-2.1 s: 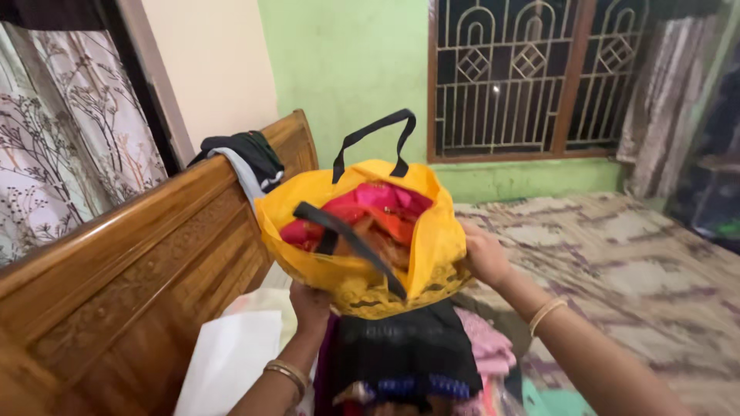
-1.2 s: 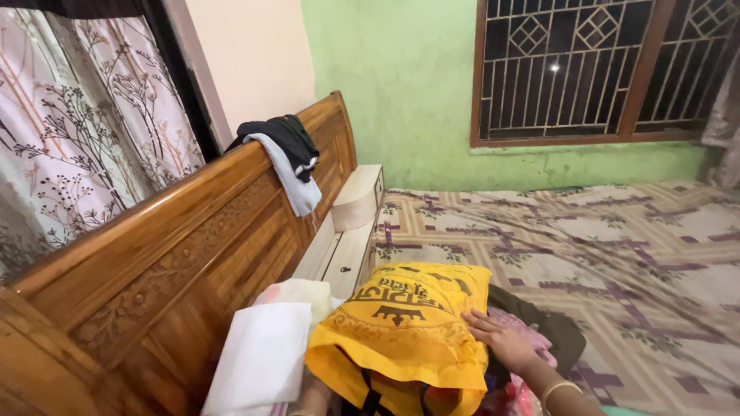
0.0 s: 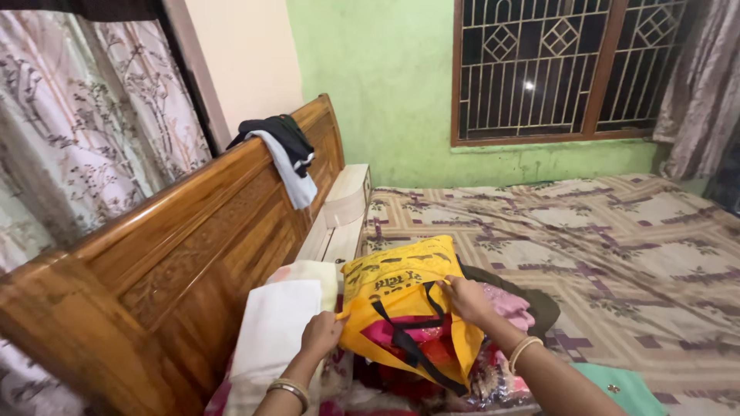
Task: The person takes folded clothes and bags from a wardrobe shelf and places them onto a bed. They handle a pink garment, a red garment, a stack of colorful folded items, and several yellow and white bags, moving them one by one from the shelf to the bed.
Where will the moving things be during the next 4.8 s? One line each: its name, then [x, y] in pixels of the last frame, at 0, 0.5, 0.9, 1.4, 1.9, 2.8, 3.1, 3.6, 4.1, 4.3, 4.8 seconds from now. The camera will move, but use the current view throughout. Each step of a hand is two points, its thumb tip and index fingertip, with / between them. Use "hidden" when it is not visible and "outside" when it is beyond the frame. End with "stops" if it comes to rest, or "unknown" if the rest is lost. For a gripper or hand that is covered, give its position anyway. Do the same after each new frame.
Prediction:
yellow printed tote bag with black handles: [407, 306] [401, 327] [398, 338] [428, 375] [428, 375] [428, 375] [428, 375] hidden hidden hidden hidden
left hand: [345, 319]/[336, 325] [345, 342]/[335, 342] [356, 360]/[332, 332] [317, 361]/[294, 332] [285, 378]/[241, 323] outside outside unknown
right hand: [439, 283]/[448, 289] [428, 300]/[437, 297] [415, 324]/[420, 299] [334, 344]/[328, 308] [269, 362]/[251, 312] outside outside unknown

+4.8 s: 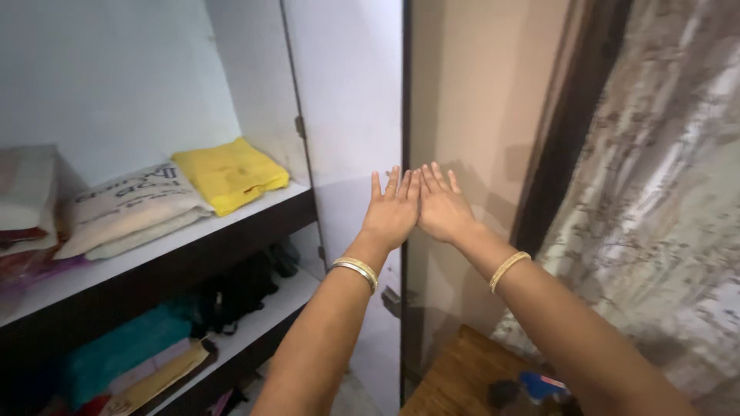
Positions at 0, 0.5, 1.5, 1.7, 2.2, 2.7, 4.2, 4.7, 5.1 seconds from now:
plain yellow cloth bag: [229, 173] [229, 173] [229, 173] [229, 173] [238, 174] [234, 174] [243, 174] [251, 192] [264, 212]
left hand: [408, 205]/[414, 171] [319, 202]/[320, 172] [246, 194]/[246, 175] [247, 193]/[245, 178] [225, 184]/[201, 183] [220, 185]/[199, 187] [227, 177]/[205, 176] [238, 193]/[221, 197] [242, 201]/[234, 197]
right hand: [415, 208]/[420, 171] [325, 203]/[329, 171] [250, 195]/[250, 177] [248, 193]/[250, 175] [274, 175]/[288, 163] [266, 173]/[280, 160] [283, 180]/[292, 172] [291, 192]/[299, 184] [308, 215]/[316, 207]

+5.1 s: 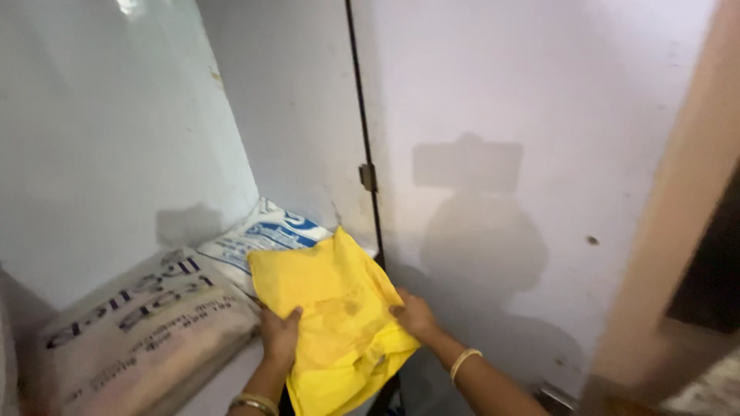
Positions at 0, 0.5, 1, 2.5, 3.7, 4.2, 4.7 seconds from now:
plain yellow cloth bag: [333, 318] [418, 358] outside outside hidden hidden hidden
left hand: [299, 308]/[283, 303] [366, 326]/[358, 321] [484, 365]/[469, 358] outside unknown
right hand: [391, 307]/[393, 292] [489, 335]/[483, 317] [666, 395]/[656, 370] outside unknown

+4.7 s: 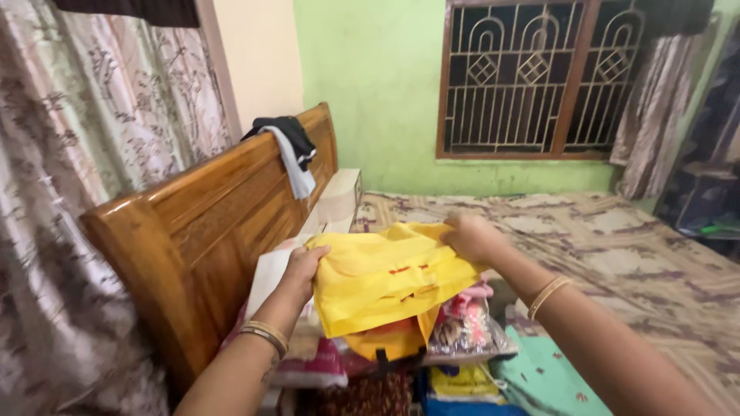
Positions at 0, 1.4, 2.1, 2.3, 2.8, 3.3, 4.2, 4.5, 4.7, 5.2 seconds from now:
yellow printed tote bag with black handles: [391, 339] [391, 339] [391, 339] [391, 339] [391, 339] [395, 286] [381, 233] stops
plain yellow cloth bag: [391, 275] [399, 274] [401, 268] [400, 269] [394, 263] [396, 255] hidden hidden hidden hidden
left hand: [328, 247]/[333, 243] [357, 267]/[352, 264] [402, 279]/[390, 257] [398, 275]/[387, 255] [393, 299]/[393, 267] [386, 271]/[392, 256] [377, 322]/[386, 311] [383, 315]/[387, 294] [372, 309]/[375, 286] [328, 329]/[326, 289]
right hand: [443, 236]/[446, 224] [443, 274]/[453, 265] [423, 284]/[429, 263] [419, 282]/[426, 261] [415, 276]/[425, 262] [417, 295]/[423, 270] [401, 327]/[409, 303] [397, 324]/[402, 298] [386, 323]/[390, 293] [332, 319]/[333, 287]

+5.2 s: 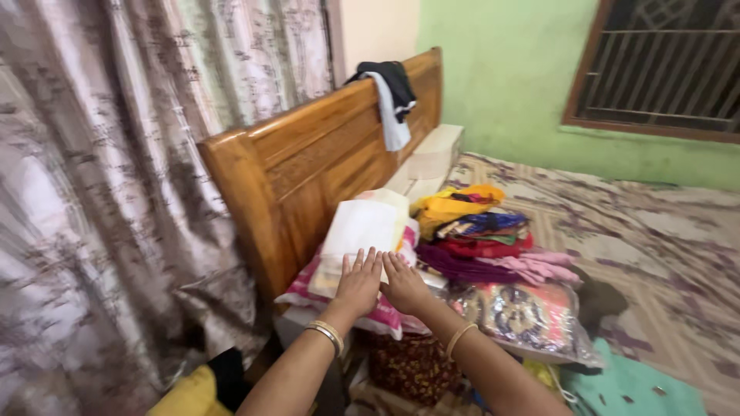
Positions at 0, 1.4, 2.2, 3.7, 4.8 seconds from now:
left hand: [373, 293]/[378, 254] outside unknown
right hand: [379, 284]/[386, 253] outside unknown

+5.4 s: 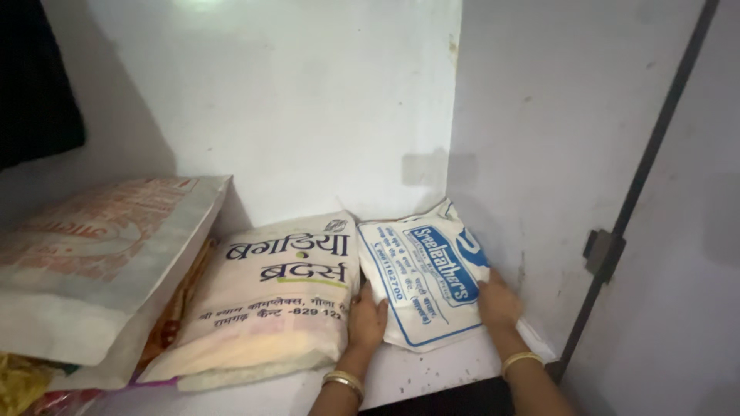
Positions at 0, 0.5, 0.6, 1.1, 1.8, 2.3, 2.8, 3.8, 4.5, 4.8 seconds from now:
white and blue Sreeleathers bag: [424, 275] [441, 291] [440, 294] [434, 309] [435, 343] outside outside hidden hidden hidden
left hand: [385, 301]/[368, 281] [392, 291]/[378, 290] [391, 291]/[375, 289] [396, 299]/[386, 293] [396, 315]/[397, 306] [396, 403]/[400, 375] outside unknown
right hand: [479, 283]/[491, 271] [496, 300]/[508, 289] [498, 303]/[507, 292] [495, 330]/[503, 329] [510, 389]/[514, 383] outside unknown

